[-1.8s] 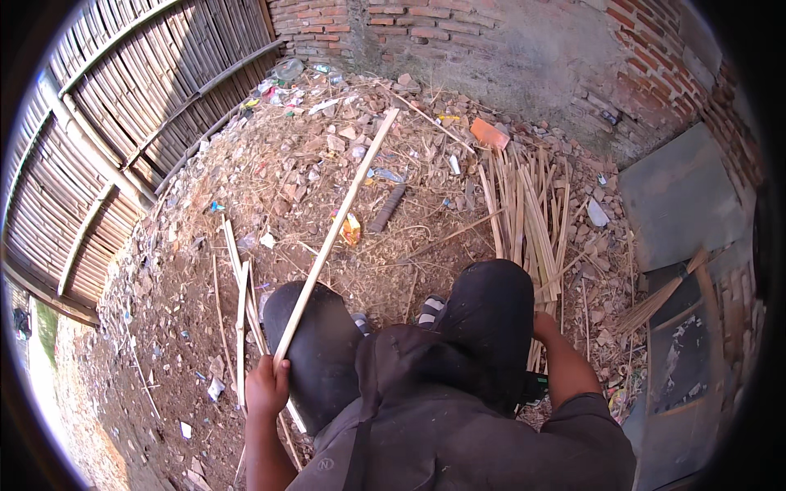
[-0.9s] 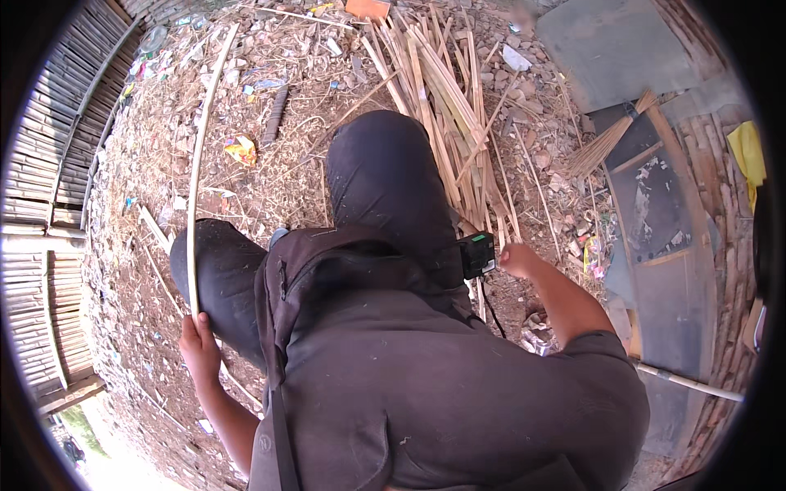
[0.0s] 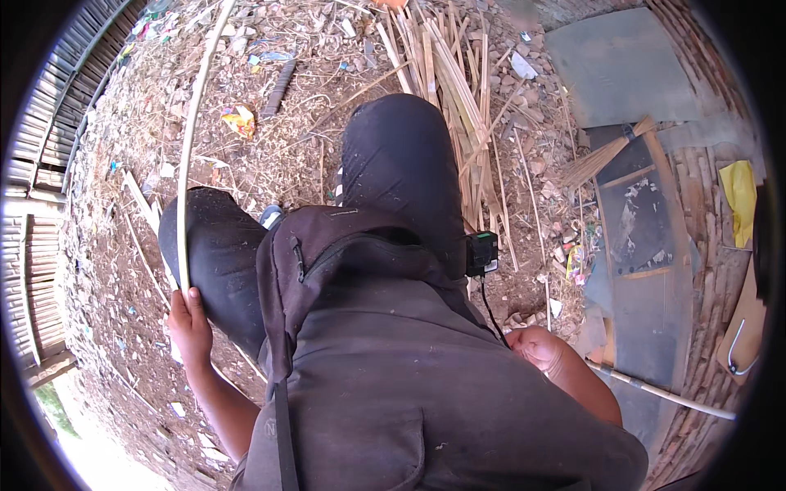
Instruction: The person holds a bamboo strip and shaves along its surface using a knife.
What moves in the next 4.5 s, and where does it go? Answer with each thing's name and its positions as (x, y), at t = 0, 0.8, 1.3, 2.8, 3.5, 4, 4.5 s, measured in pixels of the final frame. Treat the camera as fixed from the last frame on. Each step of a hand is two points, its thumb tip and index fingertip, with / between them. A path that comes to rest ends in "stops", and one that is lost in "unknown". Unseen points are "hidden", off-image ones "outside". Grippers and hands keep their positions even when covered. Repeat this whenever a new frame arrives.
long bamboo strip: (182, 196) (175, 192) (173, 193) (210, 179) (204, 175) (216, 199) (211, 202)
long knife with wooden handle: hidden hidden hidden (518, 132) (202, 121) (218, 183) (217, 153)
right hand: (514, 352)/(503, 351) (484, 349)/(481, 345) (486, 340)/(492, 342) (527, 171)/(526, 176) (276, 116)/(273, 101) (270, 145)/(268, 131) (270, 134)/(271, 127)

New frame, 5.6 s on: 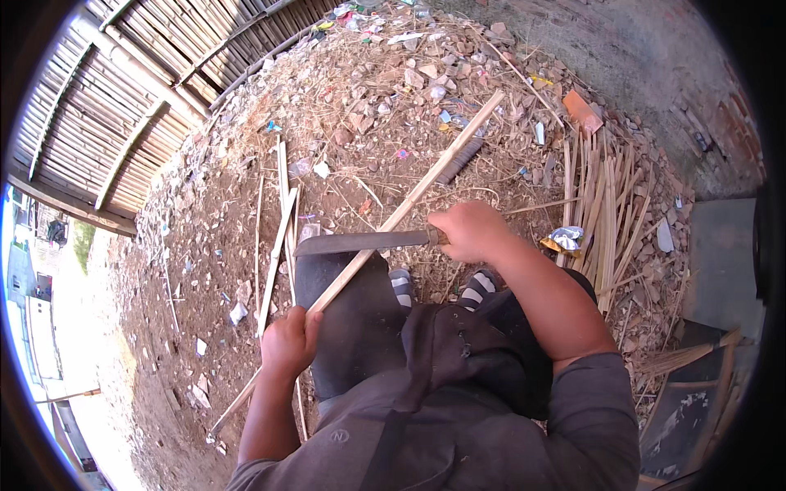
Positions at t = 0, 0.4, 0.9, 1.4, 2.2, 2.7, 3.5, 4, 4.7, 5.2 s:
long bamboo strip: (362, 257) (359, 256) (361, 251) (361, 246) (354, 251) (358, 245) (368, 271) (365, 266) (363, 263) (365, 256)
long knife with wooden handle: (381, 241) (378, 244) (386, 228) (430, 158) (426, 161) (427, 162) (394, 216) (466, 160) (400, 212) (434, 164)
left hand: (318, 314)/(301, 325) (314, 314)/(299, 327) (312, 314)/(293, 327) (310, 311)/(292, 323) (301, 317)/(285, 329) (299, 318)/(284, 327) (307, 330)/(295, 342) (310, 327)/(296, 340) (310, 330)/(296, 342) (309, 324)/(300, 336)
right hand: (452, 239)/(450, 227) (448, 242)/(451, 231) (454, 236)/(455, 222) (474, 207)/(476, 199) (479, 210)/(477, 202) (478, 210)/(484, 196) (456, 231)/(463, 217) (482, 203)/(490, 199) (468, 223)/(469, 208) (483, 213)/(482, 204)

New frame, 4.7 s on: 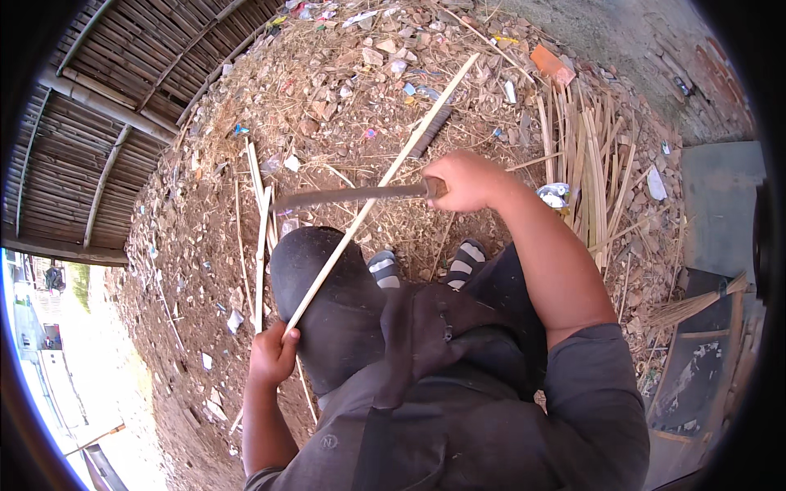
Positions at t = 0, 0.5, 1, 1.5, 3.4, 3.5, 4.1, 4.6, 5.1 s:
long knife with wooden handle: (366, 193) (394, 138) (405, 125) (365, 184) (398, 125) (407, 127) (379, 168) (382, 162) (382, 158)
left hand: (296, 328)/(286, 342) (294, 322)/(288, 335) (292, 324)/(280, 334) (295, 326)/(282, 336) (285, 328)/(269, 338) (286, 328)/(270, 338) (290, 336)/(281, 336) (288, 338)/(279, 346) (286, 332)/(282, 350)
right hand: (439, 193)/(438, 178) (453, 180)/(451, 171) (457, 170)/(463, 163) (446, 181)/(443, 174) (464, 164)/(463, 152) (467, 165)/(469, 152) (446, 181)/(446, 167) stops

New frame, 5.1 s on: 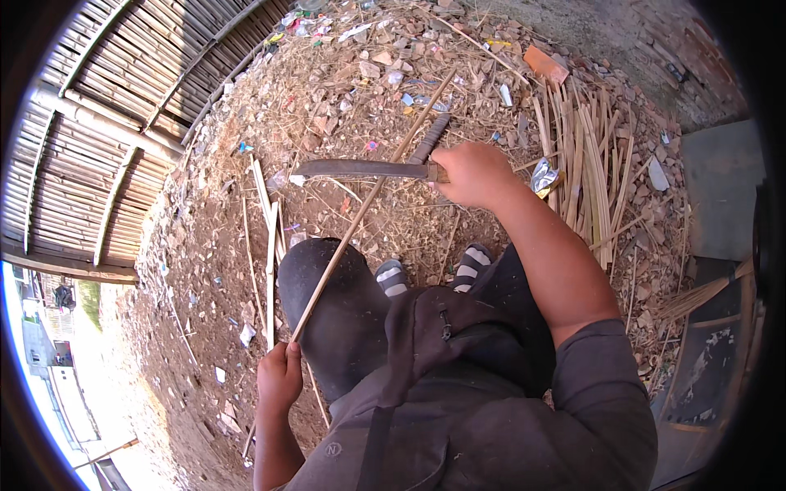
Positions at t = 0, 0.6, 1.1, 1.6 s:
long knife with wooden handle: (378, 169) (370, 176) (416, 108) (412, 125)
left hand: (296, 344)/(293, 361) (295, 340)/(284, 350) (289, 337)/(281, 351) (285, 336)/(278, 347)
right hand: (439, 187)/(447, 176) (444, 185)/(445, 165) (454, 170)/(462, 160) (460, 169)/(464, 154)

